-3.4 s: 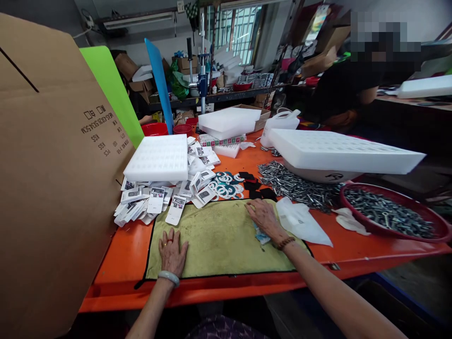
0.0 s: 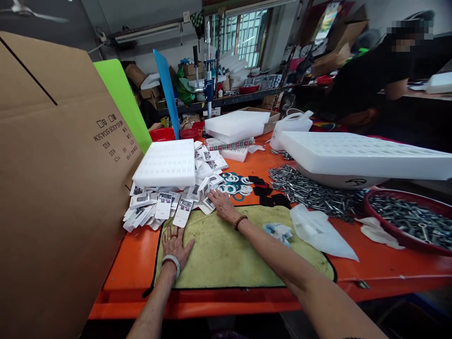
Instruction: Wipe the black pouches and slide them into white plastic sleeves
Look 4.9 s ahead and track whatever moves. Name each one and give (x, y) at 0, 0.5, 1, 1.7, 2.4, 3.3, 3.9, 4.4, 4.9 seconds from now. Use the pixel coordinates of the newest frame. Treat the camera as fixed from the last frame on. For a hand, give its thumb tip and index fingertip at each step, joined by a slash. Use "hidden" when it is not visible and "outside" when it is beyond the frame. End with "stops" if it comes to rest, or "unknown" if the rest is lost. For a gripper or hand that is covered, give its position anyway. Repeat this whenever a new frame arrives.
stack of black pouches: (275, 201) (275, 201) (275, 201) (275, 201) (275, 201) (275, 201) (268, 199) (270, 199) (271, 215)
white printed card package: (210, 202) (207, 205) (203, 208) (187, 210) (189, 218) stops
right hand: (219, 207)/(208, 194) (218, 206)/(206, 197) (210, 213)/(205, 204) (193, 202)/(193, 191) (275, 198)/(286, 198) (289, 198)/(285, 195) (269, 200)/(278, 195) (281, 210)/(283, 207) (288, 221)/(289, 223)

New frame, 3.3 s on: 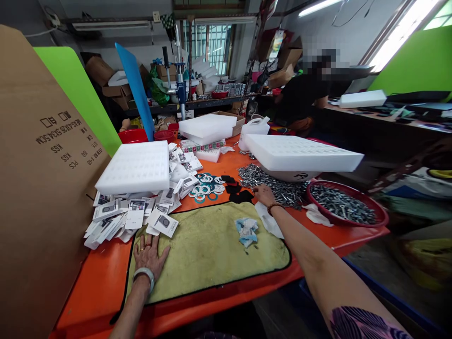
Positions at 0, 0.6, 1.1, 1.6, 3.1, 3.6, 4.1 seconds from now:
stack of black pouches: (242, 197) (238, 197) (239, 196) (240, 211) hidden hidden (237, 205)
right hand: (255, 193)/(252, 191) (239, 197)/(246, 191) (248, 205)/(250, 202) (254, 215)/(255, 216) unknown

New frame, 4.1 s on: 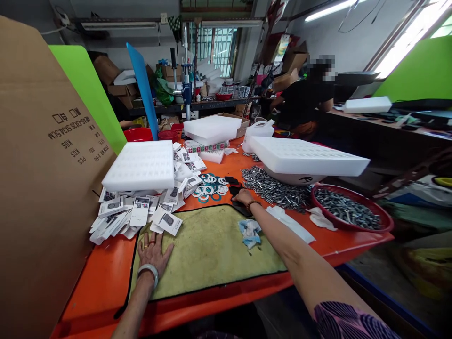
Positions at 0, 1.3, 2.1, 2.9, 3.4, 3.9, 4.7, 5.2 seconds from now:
stack of black pouches: (241, 206) (214, 237) stops
stack of black pouches: (232, 184) (232, 184) (233, 183) (235, 188) (235, 190) (234, 191) (213, 236) (216, 239)
left hand: (169, 244)/(162, 230) (169, 244)/(162, 231) (169, 246)/(161, 234) (169, 245)/(161, 234) (169, 245)/(161, 233) (169, 244)/(161, 232) (191, 248)/(186, 238) (216, 230)/(213, 233)
right hand: (232, 198)/(236, 194) (245, 196)/(242, 195) (226, 180)/(230, 177) (235, 191)/(237, 185) unknown

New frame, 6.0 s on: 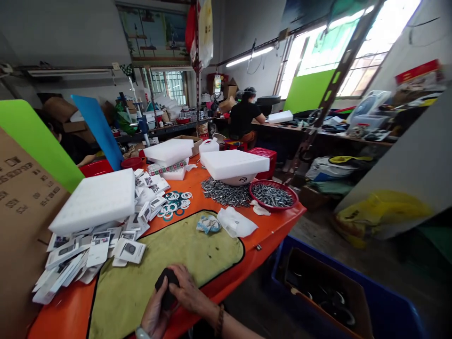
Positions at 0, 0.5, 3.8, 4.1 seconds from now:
blue and white rag: (209, 225) (209, 225) (202, 225) (193, 231)
stack of black pouches: (167, 288) outside hidden hidden
stack of black pouches: (167, 288) outside hidden hidden
left hand: (172, 281)/(169, 273) outside unknown
right hand: (171, 290)/(164, 272) (168, 284)/(165, 280) (202, 228)/(199, 224) (190, 229)/(189, 235)

